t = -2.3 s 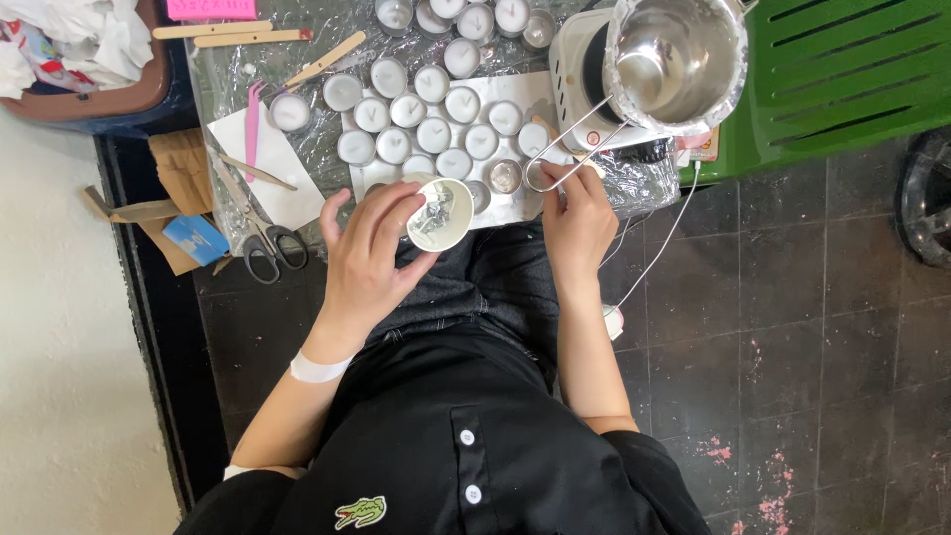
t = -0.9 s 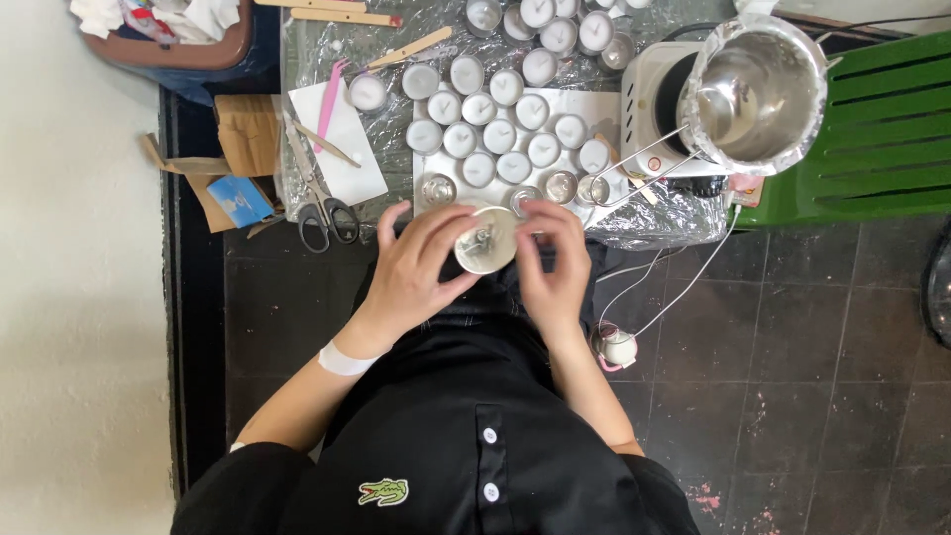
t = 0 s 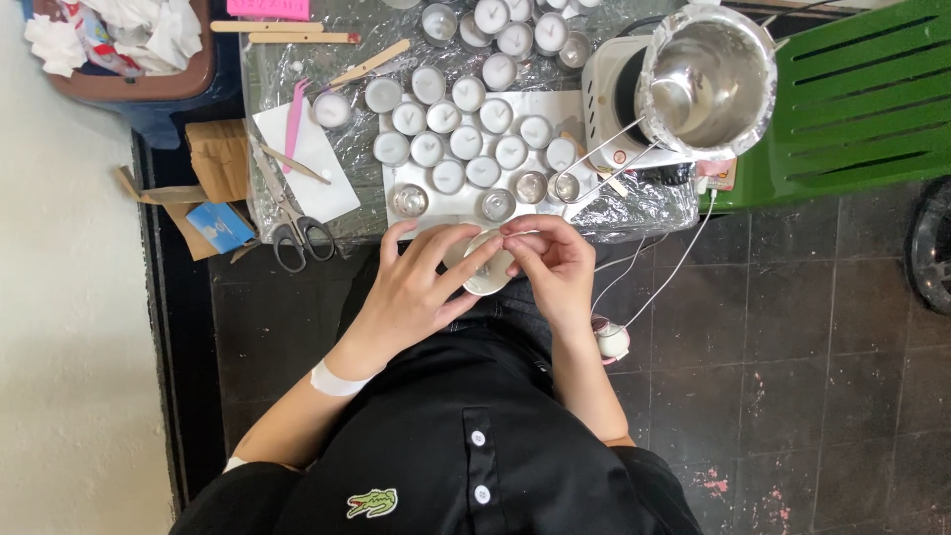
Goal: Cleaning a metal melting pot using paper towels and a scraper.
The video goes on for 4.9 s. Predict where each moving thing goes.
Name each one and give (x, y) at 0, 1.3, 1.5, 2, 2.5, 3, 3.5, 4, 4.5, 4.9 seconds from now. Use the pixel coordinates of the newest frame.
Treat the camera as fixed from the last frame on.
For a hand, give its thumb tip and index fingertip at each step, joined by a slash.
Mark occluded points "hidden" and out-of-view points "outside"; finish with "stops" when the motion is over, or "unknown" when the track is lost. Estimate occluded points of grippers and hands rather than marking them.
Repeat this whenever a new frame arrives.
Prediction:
white paper cup of wicks: (478, 262) (478, 261) (476, 261) (441, 244) (337, 203) (340, 205) (343, 206) (343, 206) (342, 208) (368, 220)
small candle wick with metal tab: hidden hidden hidden (478, 235) (411, 202) (410, 204) (409, 204) (409, 203) stops
left hand: (476, 294)/(500, 241) (472, 294)/(494, 237) (472, 293)/(492, 233) (437, 276)/(432, 216) (353, 239)/(303, 172) (357, 242)/(311, 173) (360, 243)/(314, 174) (361, 243)/(313, 175) (362, 245)/(312, 175) (383, 256)/(333, 187)
right hand: (514, 241)/(517, 227) (496, 248)/(522, 225) (496, 245)/(517, 227) (490, 236)/(491, 228) (419, 204)/(412, 194) (412, 209)/(409, 198) (416, 208)/(411, 197) (416, 207)/(412, 197) (435, 203)/(433, 185) (447, 249)/(443, 226)

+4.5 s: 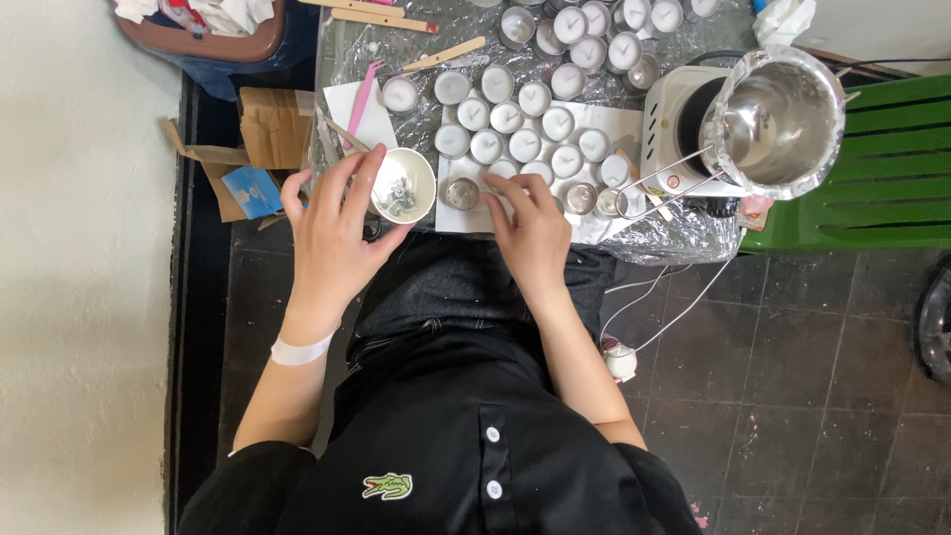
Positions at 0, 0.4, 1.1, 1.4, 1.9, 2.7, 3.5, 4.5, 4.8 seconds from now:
white paper cup of wicks: (400, 186) (426, 201) (516, 243) (535, 245) (516, 239) outside outside stops
left hand: (409, 226)/(379, 148) (431, 239)/(401, 163) (511, 279)/(517, 211) (524, 280)/(527, 205) (528, 275)/(529, 180) (453, 12)/outside (451, 36)/outside (492, 170)/(492, 159) (498, 165)/(498, 157)
right hand: (486, 196)/(489, 177) (490, 243)/(490, 219) (540, 258)/(542, 224) (557, 256)/(565, 221) (537, 254)/(536, 231) (556, 247)/(549, 237) (549, 245)/(543, 237) stops

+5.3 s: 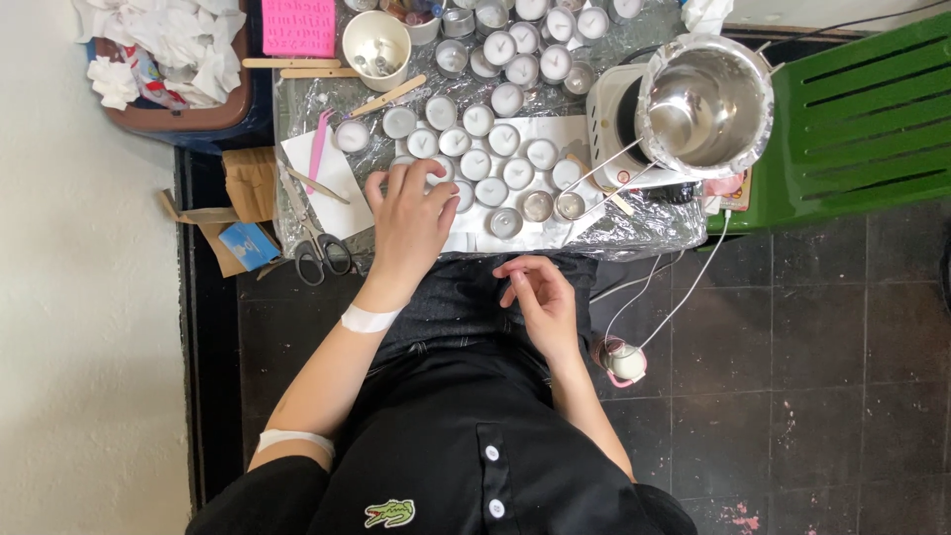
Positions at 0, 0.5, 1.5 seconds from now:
metal melting pot with wire handle: (704, 107) (704, 107) (656, 95)
left hand: (455, 202)/(454, 195) (445, 224)/(439, 214) (512, 248)/(509, 208)
right hand: (515, 273)/(508, 268) (592, 217)/(549, 189) (573, 218)/(554, 233)

